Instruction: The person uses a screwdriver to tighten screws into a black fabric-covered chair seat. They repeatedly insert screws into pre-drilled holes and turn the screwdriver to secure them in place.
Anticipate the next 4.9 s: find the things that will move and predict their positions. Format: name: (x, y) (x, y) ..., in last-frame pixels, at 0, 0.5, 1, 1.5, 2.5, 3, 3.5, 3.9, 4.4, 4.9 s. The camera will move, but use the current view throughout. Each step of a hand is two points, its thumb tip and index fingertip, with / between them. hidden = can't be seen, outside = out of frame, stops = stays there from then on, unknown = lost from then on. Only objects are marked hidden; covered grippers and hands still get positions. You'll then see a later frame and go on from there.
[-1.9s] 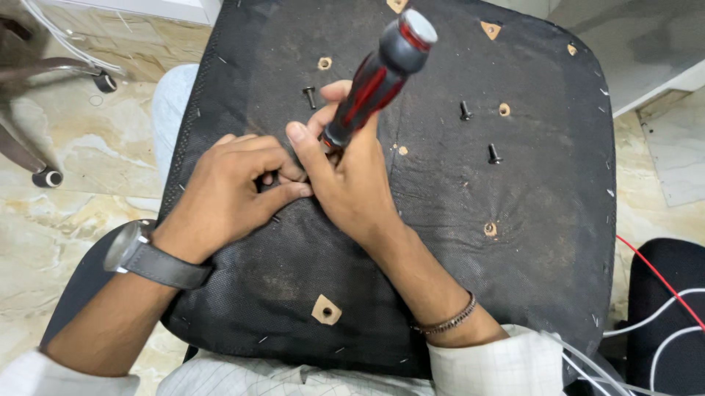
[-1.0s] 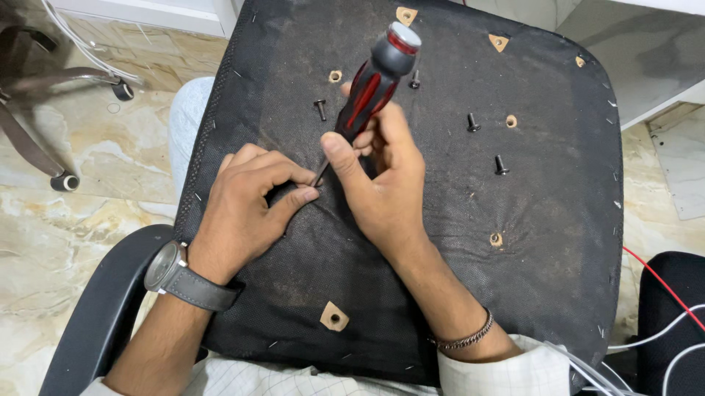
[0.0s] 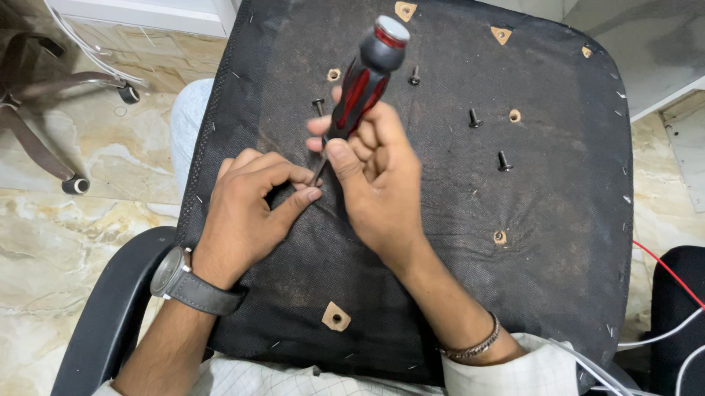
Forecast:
red and black screwdriver: (358, 96) (367, 103) (377, 116) (364, 107) (353, 110) (316, 116) (335, 125) (333, 123) (355, 131) (364, 116)
right hand: (326, 137)/(343, 100) (322, 136)/(345, 104) (326, 147)/(351, 111) (332, 147)/(338, 115) (335, 162)/(337, 121) (310, 170)/(320, 127) (296, 168)/(317, 130) (295, 167)/(319, 136) (307, 163)/(337, 137) (328, 152)/(346, 115)

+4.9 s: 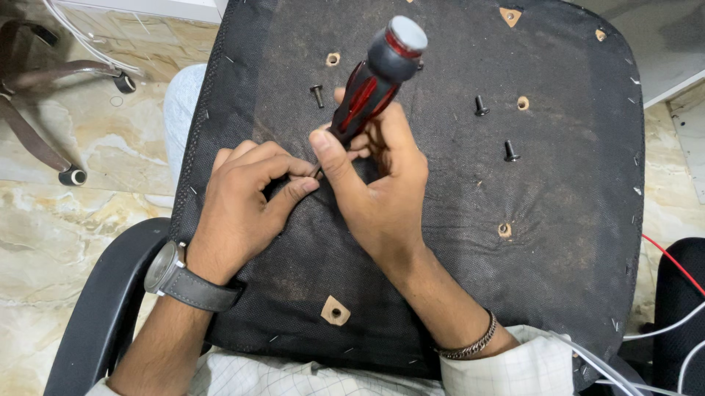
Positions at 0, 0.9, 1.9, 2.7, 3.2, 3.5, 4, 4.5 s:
red and black screwdriver: (362, 99) (364, 99) (362, 98) (352, 86) (357, 95) (358, 96) (346, 93) (355, 93)
right hand: (324, 138)/(343, 98) (321, 137)/(350, 106) (319, 136)/(348, 108) (326, 131)/(331, 99) (323, 144)/(342, 109) (330, 143)/(332, 98) (330, 143)/(341, 122) (332, 141)/(338, 107)

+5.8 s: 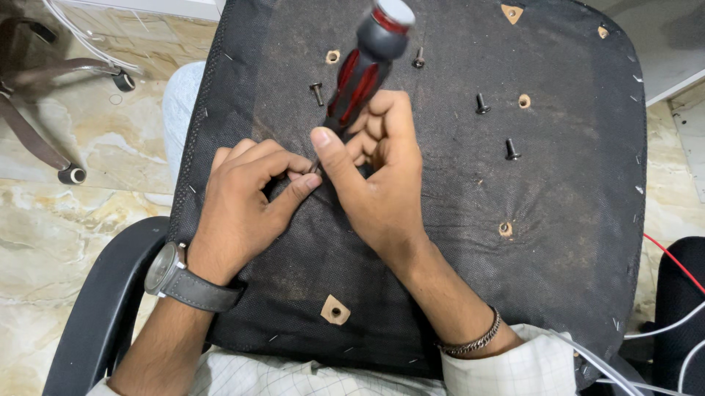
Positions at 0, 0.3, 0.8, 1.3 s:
red and black screwdriver: (356, 87) (364, 93) (361, 91) (379, 88)
right hand: (326, 134)/(342, 105) (345, 145)/(344, 91) (338, 139)/(339, 94) (326, 133)/(363, 65)

